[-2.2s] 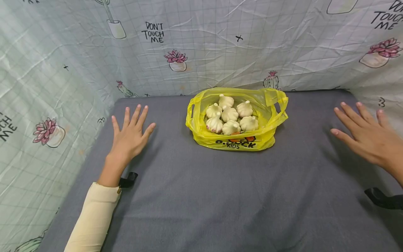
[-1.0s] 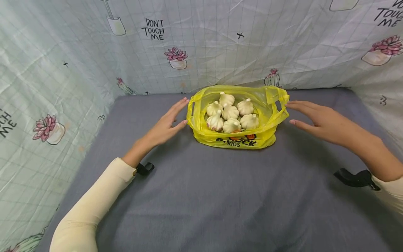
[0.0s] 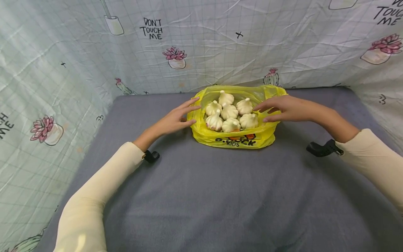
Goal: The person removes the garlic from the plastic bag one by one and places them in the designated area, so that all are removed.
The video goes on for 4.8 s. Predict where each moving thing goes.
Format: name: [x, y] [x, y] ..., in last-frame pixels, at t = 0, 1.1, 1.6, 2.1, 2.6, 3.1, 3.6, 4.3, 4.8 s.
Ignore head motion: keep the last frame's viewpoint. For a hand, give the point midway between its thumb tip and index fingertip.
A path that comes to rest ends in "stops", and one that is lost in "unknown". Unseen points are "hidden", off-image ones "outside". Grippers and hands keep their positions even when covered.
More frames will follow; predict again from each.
white garlic bulb: [249, 121] [249, 121] [249, 122] [249, 120] [254, 115] [259, 113] [269, 110] [283, 104] [290, 99]
right hand: [258, 116] [245, 119] [244, 119] [245, 116] [250, 110] [256, 108] [267, 106] [283, 99] [292, 94]

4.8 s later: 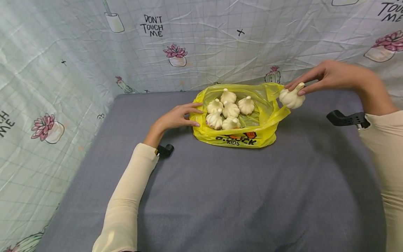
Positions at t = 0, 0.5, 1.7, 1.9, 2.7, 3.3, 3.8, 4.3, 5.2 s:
white garlic bulb: [292, 97] [300, 96] [303, 98] [303, 99] [301, 103] [305, 103] stops
right hand: [294, 92] [301, 90] [305, 94] [304, 94] [301, 97] [302, 82] [281, 89] [257, 95] [244, 101]

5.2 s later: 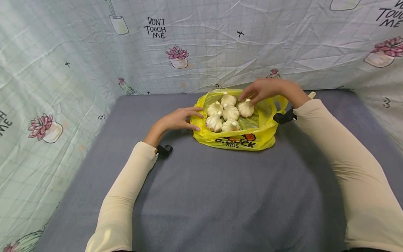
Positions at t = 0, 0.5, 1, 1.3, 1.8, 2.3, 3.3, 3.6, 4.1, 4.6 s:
white garlic bulb: [246, 109] [245, 108] [246, 108] [247, 106] [249, 110] [253, 110] [264, 110] [267, 109] [272, 108] [277, 106]
right hand: [243, 103] [240, 105] [241, 104] [242, 103] [244, 106] [249, 106] [260, 107] [263, 106] [269, 104] [275, 102]

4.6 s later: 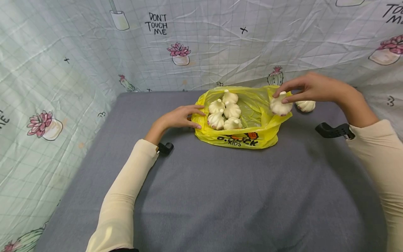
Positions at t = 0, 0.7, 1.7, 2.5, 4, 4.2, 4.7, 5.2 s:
white garlic bulb: [281, 104] [292, 102] [313, 100] [328, 99] [326, 102] [325, 102] [324, 103] [325, 107]
right hand: [279, 100] [293, 97] [312, 94] [326, 94] [324, 97] [323, 98] [321, 98] [323, 90]

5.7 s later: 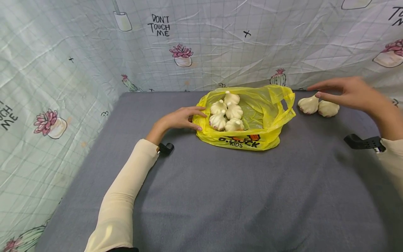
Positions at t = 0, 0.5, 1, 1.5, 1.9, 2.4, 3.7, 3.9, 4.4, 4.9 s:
right hand: [312, 93] [295, 100] [285, 106] [275, 109] [268, 109] [256, 107] [236, 100] [234, 101] [230, 104] [230, 107]

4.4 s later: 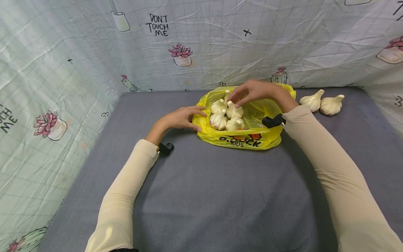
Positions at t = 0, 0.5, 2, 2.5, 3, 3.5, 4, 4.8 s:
white garlic bulb: [235, 111] [235, 111] [240, 109] [242, 111] [245, 111] [251, 110] [255, 110] [262, 109]
right hand: [231, 104] [230, 107] [237, 107] [240, 108] [244, 109] [250, 107] [256, 107] [262, 105]

